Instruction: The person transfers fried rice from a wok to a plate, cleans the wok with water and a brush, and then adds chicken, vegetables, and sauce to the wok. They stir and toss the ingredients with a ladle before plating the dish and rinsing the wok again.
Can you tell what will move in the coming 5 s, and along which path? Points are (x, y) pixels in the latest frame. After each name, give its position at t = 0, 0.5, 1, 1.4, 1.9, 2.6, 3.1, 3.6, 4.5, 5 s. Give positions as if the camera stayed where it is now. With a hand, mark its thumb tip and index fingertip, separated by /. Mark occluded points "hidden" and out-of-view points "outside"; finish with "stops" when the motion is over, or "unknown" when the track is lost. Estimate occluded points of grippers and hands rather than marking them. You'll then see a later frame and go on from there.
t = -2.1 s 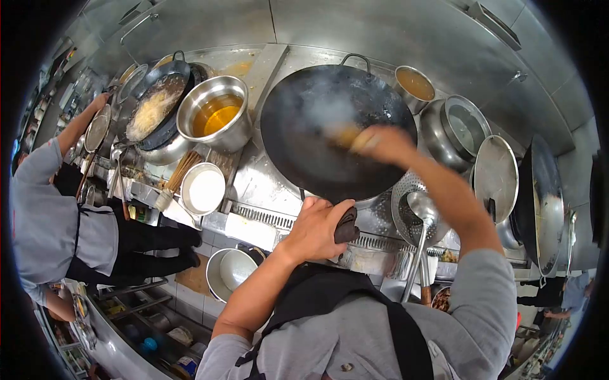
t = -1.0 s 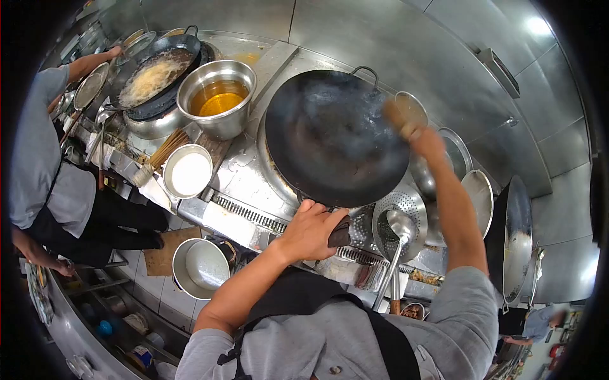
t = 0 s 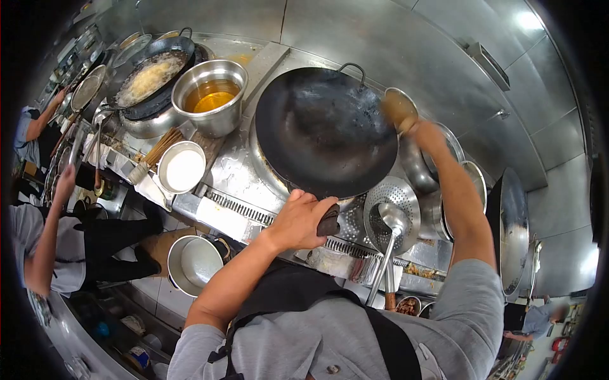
large black wok: (326, 133) (327, 133) (326, 134) (318, 133) (318, 133) (317, 130) (320, 153) (289, 217) hidden hidden
bamboo wok brush: (402, 116) (383, 114) (360, 173) (411, 102) (246, 188) (236, 188) stops
dark folded cloth: (328, 220) (327, 221) (328, 222) (327, 225) (207, 305) (214, 320) (215, 352) (182, 365) outside outside
left hand: (325, 234)/(335, 199) (324, 235)/(334, 199) (325, 236)/(335, 201) (324, 246)/(326, 206) (210, 304)/(208, 291) (219, 321)/(216, 316) (221, 353)/(214, 344) (189, 371)/(174, 358) outside outside
right hand: (405, 130)/(411, 133) (388, 134)/(390, 128) (375, 181)/(369, 171) (428, 119)/(419, 110) (241, 197)/(239, 183) (289, 210)/(292, 190) (290, 219)/(296, 210) (262, 306)/(264, 295) outside outside

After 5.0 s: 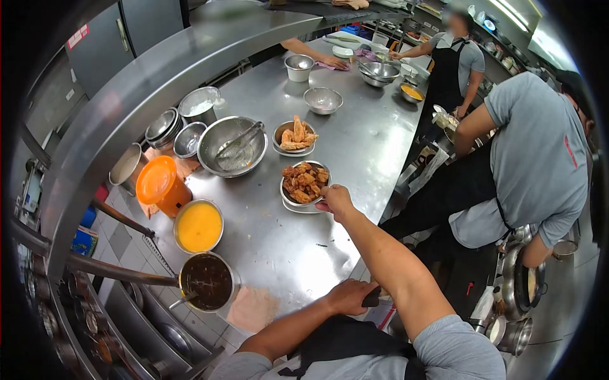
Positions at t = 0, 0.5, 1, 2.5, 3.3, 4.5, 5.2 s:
dark folded cloth: (371, 296) (372, 298) (374, 299) (328, 350) (359, 324) outside outside
small steel bowl: (305, 183) (369, 201) (482, 370) hidden (330, 281) hidden hidden
fried chicken pieces with herbs: (305, 182) (367, 200) (478, 370) outside outside outside outside
left hand: (365, 306)/(378, 285) (364, 309)/(381, 283) (367, 310)/(383, 284) (329, 360)/(329, 345) (360, 337)/(355, 313) outside outside
right hand: (320, 190)/(320, 191) (392, 221)/(387, 213) outside outside (405, 324)/(405, 316) outside outside

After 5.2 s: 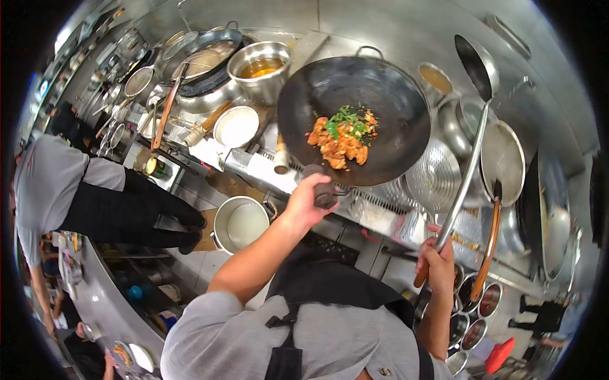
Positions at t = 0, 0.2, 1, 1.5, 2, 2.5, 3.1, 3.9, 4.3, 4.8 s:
large black wok: (353, 121) (354, 96) (347, 87) (361, 82) (364, 85) (369, 87) (362, 181) (358, 191) (370, 182) (360, 90)
dark folded cloth: (321, 188) (329, 157) (332, 137) (322, 150) (340, 141) (329, 150) (294, 236) (290, 243) (309, 243) (338, 146)
fried chicken pieces with herbs: (343, 136) (347, 104) (343, 90) (354, 86) (361, 90) (366, 91) (357, 189) (352, 203) (362, 197) (355, 91)
long steel ladle with wooden grip: (471, 166) (423, 99) (340, 54) (404, 122) (367, 157) (420, 185) (446, 359) (438, 373) (462, 342) (464, 156)
left hand: (326, 177)/(329, 180) (334, 148)/(336, 150) (337, 127)/(339, 127) (321, 132)/(330, 144) (344, 130)/(345, 132) (332, 144)/(335, 144) (297, 225)/(302, 222) (294, 230)/(300, 229) (313, 228)/(315, 224) (341, 135)/(343, 136)
right hand: (424, 248)/(430, 228) (400, 171)/(408, 141) (342, 84)/(344, 60) (397, 185)/(412, 160) (361, 218)/(367, 200) (372, 233)/(393, 218) outside/(420, 373) outside outside/(427, 368) (397, 214)/(418, 197)

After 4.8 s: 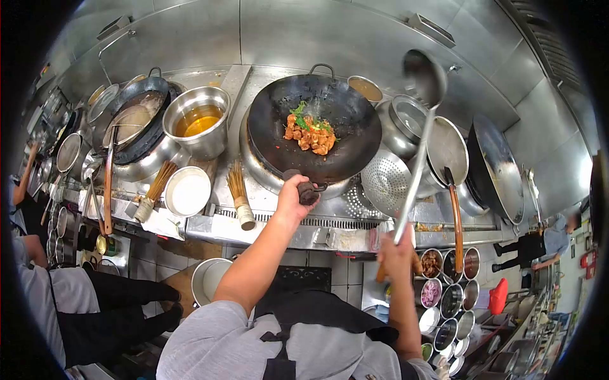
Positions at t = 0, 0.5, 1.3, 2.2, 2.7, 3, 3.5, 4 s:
large black wok: (315, 129) (313, 138) (327, 131) (337, 128) (326, 131) (326, 145) (325, 135) (325, 126)
dark folded cloth: (304, 189) (304, 214) (312, 191) (311, 189) (310, 190) (312, 221) (312, 201) (301, 208)
fried chicken pieces with herbs: (310, 131) (309, 139) (334, 132) (338, 132) (326, 132) (330, 119) (324, 117) (328, 126)
long steel ladle with wooden grip: (419, 163) (358, 212) (373, 184) (380, 179) (365, 174) (372, 187) (367, 178) (409, 120)
left hand: (305, 177)/(305, 177) (301, 199)/(299, 197) (313, 177)/(312, 179) (310, 176)/(311, 179) (310, 180)/(311, 182) (309, 205)/(309, 205) (311, 188)/(312, 189) (300, 196)/(304, 197)
right hand: (382, 236)/(395, 215) (401, 278)/(395, 250) (400, 229)/(397, 200) (403, 222)/(398, 197) (393, 217)/(389, 194) (416, 243)/(408, 220) (381, 249)/(386, 226) (390, 205)/(395, 178)

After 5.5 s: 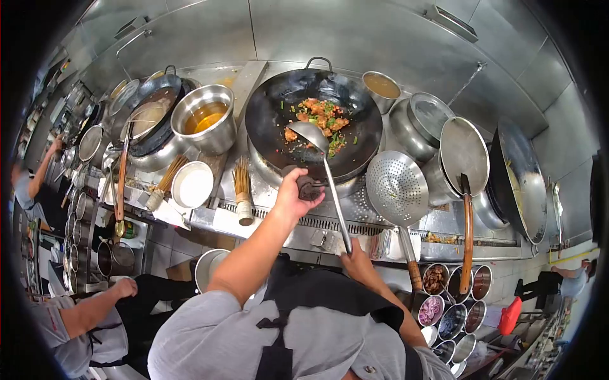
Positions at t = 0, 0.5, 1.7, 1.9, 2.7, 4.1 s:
large black wok: (314, 127) (313, 135) (333, 153) (333, 143) (309, 166) (318, 153)
dark folded cloth: (304, 185) (304, 192) (296, 238) (298, 210) (293, 252) (294, 241)
fried chicken pieces with herbs: (319, 123) (315, 144) (350, 119) (343, 140) (324, 116) (331, 105)
long steel ladle with wooden grip: (334, 192) (349, 198) (364, 182) (362, 203) (356, 181) (361, 181)
left hand: (306, 168)/(311, 174) (305, 184)/(305, 183) (297, 224)/(300, 219) (298, 191)/(300, 191) (295, 236)/(298, 228) (298, 228)/(301, 226)
right hand: (343, 254)/(349, 242) (376, 255)/(376, 226) (374, 226)/(376, 196) (388, 248)/(383, 220) (380, 235)/(382, 204) (383, 233)/(386, 201)

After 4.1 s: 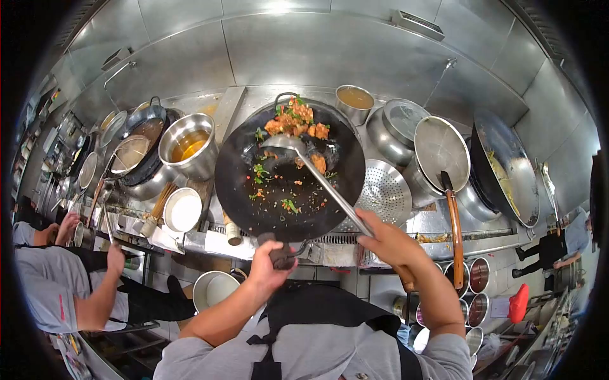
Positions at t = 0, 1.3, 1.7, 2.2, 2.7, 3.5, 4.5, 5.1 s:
large black wok: (289, 168) (288, 154) (298, 162) (291, 176) (292, 172) (404, 298) outside outside
dark folded cloth: (278, 254) (273, 215) (275, 228) (272, 258) (274, 264) (293, 346) outside outside
fried chicken pieces with herbs: (296, 123) (286, 131) (289, 159) (285, 180) (284, 179) outside hidden outside
long steel ladle with wooden grip: (333, 190) (374, 184) (319, 203) (328, 231) (315, 238) outside hidden outside
left hand: (280, 240)/(283, 239) (274, 202)/(276, 203) (276, 215)/(281, 216) (270, 246)/(280, 244) (272, 251)/(281, 251) (307, 339)/(311, 326) outside outside
right hand: (361, 237)/(359, 206) (384, 238)/(387, 213) (334, 214)/(328, 215) (358, 264)/(344, 253) (331, 278)/(325, 267) outside unknown

